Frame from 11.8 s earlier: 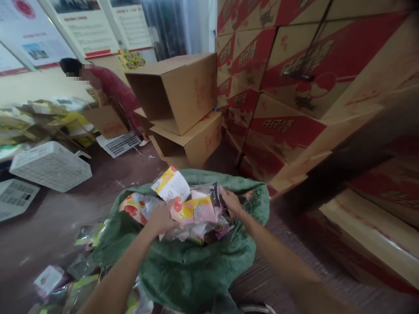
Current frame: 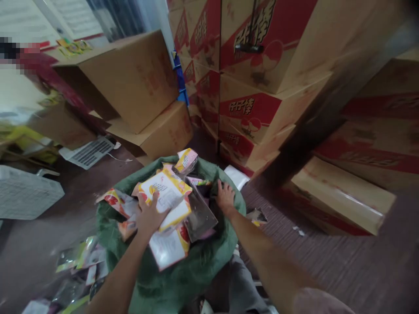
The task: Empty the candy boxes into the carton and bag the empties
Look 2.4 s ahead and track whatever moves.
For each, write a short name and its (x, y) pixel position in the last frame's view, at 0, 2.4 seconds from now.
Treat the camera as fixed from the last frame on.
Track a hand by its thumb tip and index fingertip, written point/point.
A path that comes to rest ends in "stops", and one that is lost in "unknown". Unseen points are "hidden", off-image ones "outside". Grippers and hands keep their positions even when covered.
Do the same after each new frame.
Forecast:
yellow and white candy box: (164, 197) (179, 170)
green woven sack: (177, 262) (151, 254)
left hand: (169, 206)/(155, 192) outside
right hand: (216, 192)/(219, 182) (171, 258)/(159, 232)

